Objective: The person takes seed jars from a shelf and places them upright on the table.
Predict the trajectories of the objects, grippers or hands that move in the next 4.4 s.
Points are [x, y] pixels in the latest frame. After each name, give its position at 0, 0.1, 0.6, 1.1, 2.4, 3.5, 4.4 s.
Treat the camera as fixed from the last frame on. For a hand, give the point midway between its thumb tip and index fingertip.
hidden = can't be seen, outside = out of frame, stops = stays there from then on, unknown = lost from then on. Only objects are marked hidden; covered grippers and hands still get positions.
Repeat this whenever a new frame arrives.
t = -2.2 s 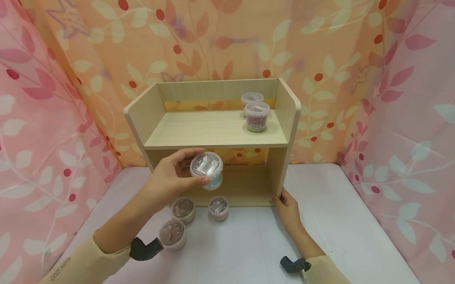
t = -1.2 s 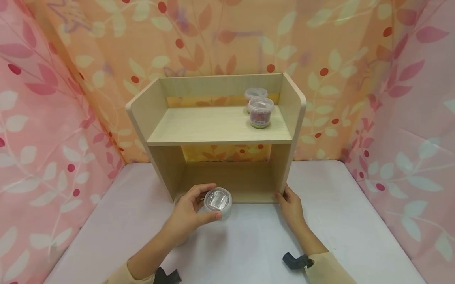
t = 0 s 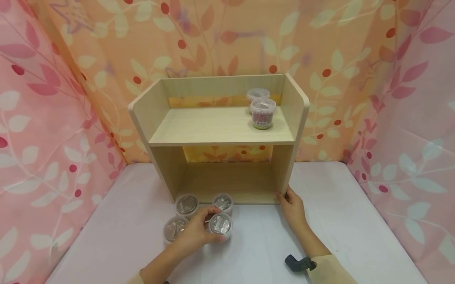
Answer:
left hand: [222, 226] [221, 227] [221, 227] [222, 228] [210, 198] [227, 107] [251, 83]

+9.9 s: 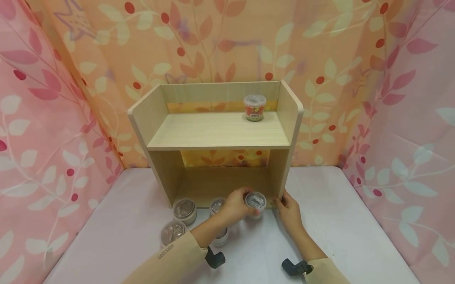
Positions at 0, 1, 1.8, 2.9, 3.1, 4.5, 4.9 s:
left hand: [256, 204] [254, 209] [256, 199] [257, 138] [251, 121] [251, 99] [253, 101]

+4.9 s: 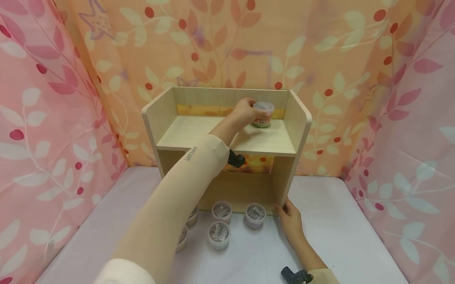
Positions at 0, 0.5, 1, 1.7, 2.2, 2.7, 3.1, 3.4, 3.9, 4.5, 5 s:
seed jar with red label: [263, 114] [263, 115] [256, 107] [254, 115] [253, 126] [252, 144] [254, 170] [254, 182] [257, 202] [255, 223] [255, 231]
left hand: [263, 108] [262, 108] [257, 100] [253, 105] [251, 116] [250, 138] [252, 166] [251, 180] [255, 202] [253, 223] [253, 232]

